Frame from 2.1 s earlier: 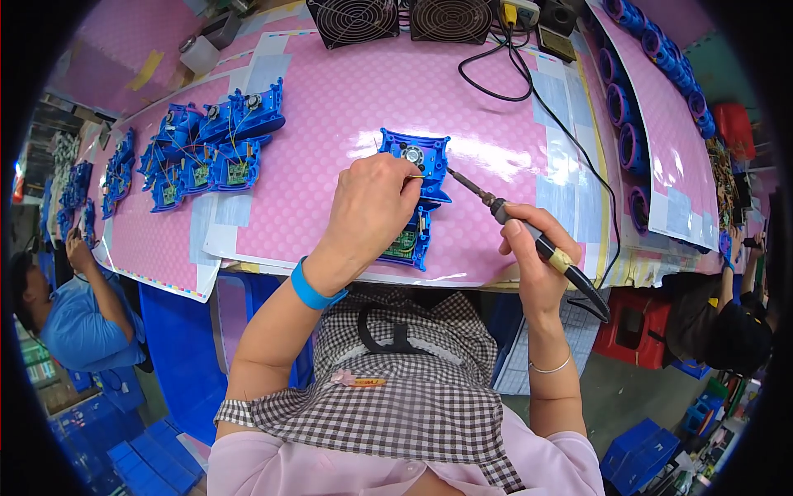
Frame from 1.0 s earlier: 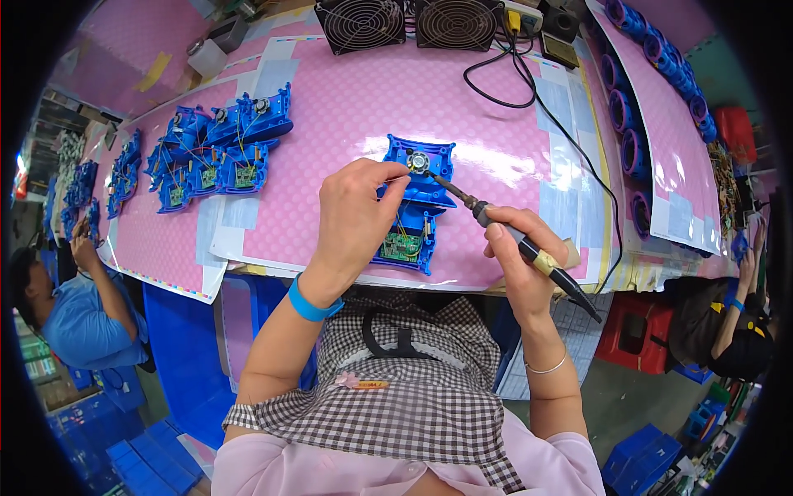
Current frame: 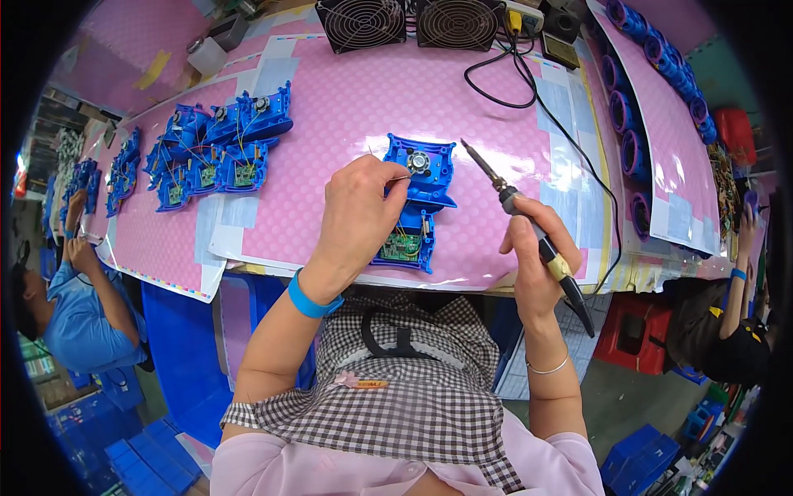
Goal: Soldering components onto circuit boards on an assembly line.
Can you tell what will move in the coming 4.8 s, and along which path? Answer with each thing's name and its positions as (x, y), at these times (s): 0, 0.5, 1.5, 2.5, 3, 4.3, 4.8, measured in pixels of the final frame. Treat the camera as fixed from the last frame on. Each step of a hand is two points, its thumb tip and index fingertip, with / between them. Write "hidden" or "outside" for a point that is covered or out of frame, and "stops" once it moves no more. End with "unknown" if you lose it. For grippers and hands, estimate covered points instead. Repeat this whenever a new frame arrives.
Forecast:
soldering iron: (525, 221) (520, 225) (525, 186) (715, 263) (702, 180) (501, 198) (533, 238)
blue toy housing with circuit board: (415, 205) (414, 205) (307, 128) (291, 123) hidden (245, 137) (245, 137)
blue toy housing with circuit board: hidden (715, 176) (715, 176) (715, 176) (698, 160) (429, 202) (428, 206)
thin solder wire: (370, 150) hidden hidden hidden hidden hidden (426, 178)
left hand: (403, 181)/(402, 171) (402, 183)/(402, 174) (258, 185)/(273, 186) (308, 128)/(295, 110) (202, 126)/(205, 122) (394, 243)/(372, 250) (392, 194)/(406, 182)
right hand: (512, 221)/(511, 201) (469, 259)/(495, 236) (475, 167)/(486, 138) (718, 222)/(718, 235) (706, 167)/(705, 165) (485, 202)/(492, 204) (521, 230)/(514, 216)

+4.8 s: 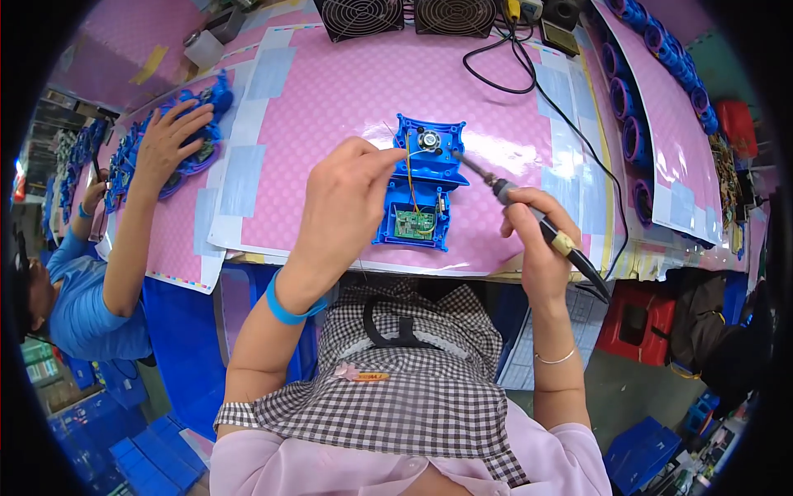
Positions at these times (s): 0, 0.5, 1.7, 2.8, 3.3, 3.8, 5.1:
soldering iron: (530, 213) (508, 207) (522, 205) (524, 207) (527, 208) (527, 208) (538, 210)
thin solder wire: (418, 153) (412, 152) (382, 128) (380, 129) (382, 129) (384, 130) hidden
left hand: (384, 169)/(398, 157) (394, 162)/(397, 151) (421, 159)/(423, 151) (417, 163)/(418, 154) (417, 167)/(418, 161) stops
right hand: (517, 206)/(510, 192) (492, 198)/(487, 182) (503, 196)/(498, 180) (504, 198)/(499, 182) (507, 198)/(502, 184) (504, 202)/(504, 188) (524, 203)/(519, 189)

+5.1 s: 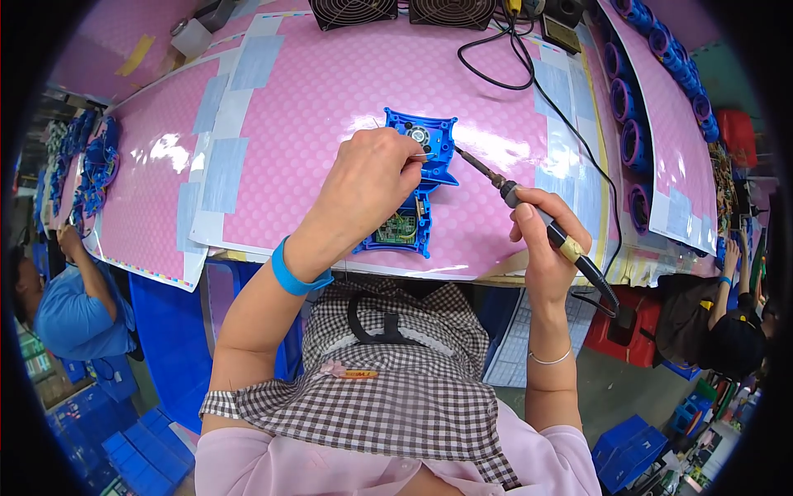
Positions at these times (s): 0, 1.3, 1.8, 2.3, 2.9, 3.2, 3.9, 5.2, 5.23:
soldering iron: (535, 215) (499, 208) (562, 210) (744, 180) (668, 63) (644, 43) (547, 175) (505, 210) (504, 209)
blue toy housing with circuit board: (414, 184) (412, 182) (420, 178) (394, 181) (266, 129) (177, 124) stops
blue toy housing with circuit board: (665, 47) (665, 47) (665, 47) (665, 47) (671, 52) (622, 11) (428, 178) (406, 180) (406, 180)
thin solder wire: hidden hidden hidden hidden hidden hidden (376, 183) (400, 150) (400, 150)
left hand: (410, 163)/(413, 159) (401, 156)/(402, 145) (405, 152)/(405, 143) (393, 157)/(391, 149) (259, 161)/(257, 142) (174, 134)/(167, 128) (398, 204)/(365, 199) (377, 158)/(384, 147) (377, 159)/(383, 148)
right hand: (521, 206)/(517, 192) (479, 201)/(479, 185) (544, 205)/(543, 188) (752, 143)/(744, 132) (657, 53)/(675, 55) (615, 25)/(644, 26) (485, 135)/(508, 129) (487, 203)/(482, 187) (486, 202)/(481, 186)

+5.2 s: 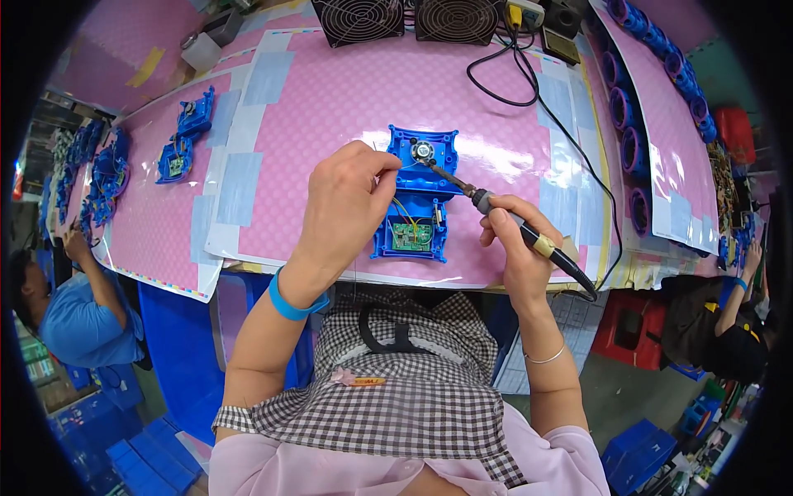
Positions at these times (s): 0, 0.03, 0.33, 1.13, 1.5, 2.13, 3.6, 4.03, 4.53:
soldering iron: (511, 219) (509, 219) (505, 216) (521, 213) (523, 214) (525, 211) (534, 215) (533, 217) (524, 216)
thin solder wire: (410, 165) (410, 165) (412, 166) (374, 145) (379, 156) hidden hidden hidden hidden
left hand: (388, 173)/(394, 163) (389, 174)/(394, 163) (389, 175)/(395, 163) (420, 170)/(423, 158) (378, 154)/(380, 141) (422, 170)/(418, 163) (415, 172)/(412, 165) (369, 180)/(363, 183) (395, 168)/(388, 161)
right hand: (493, 213)/(488, 198) (492, 213)/(487, 198) (488, 210)/(484, 196) (503, 208)/(501, 191) (506, 209)/(503, 192) (506, 206)/(504, 189) (516, 212)/(515, 194) (518, 212)/(516, 195) (508, 212)/(507, 194)

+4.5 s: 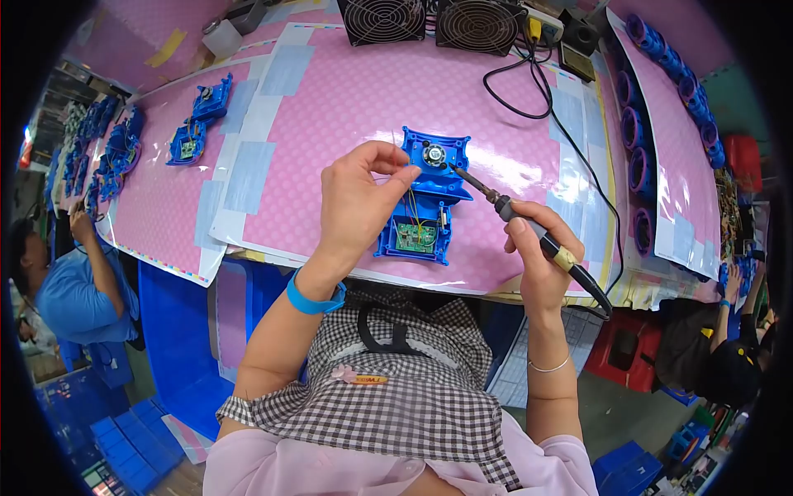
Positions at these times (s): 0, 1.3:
left hand: (407, 169)/(400, 161) (424, 173)/(419, 163)

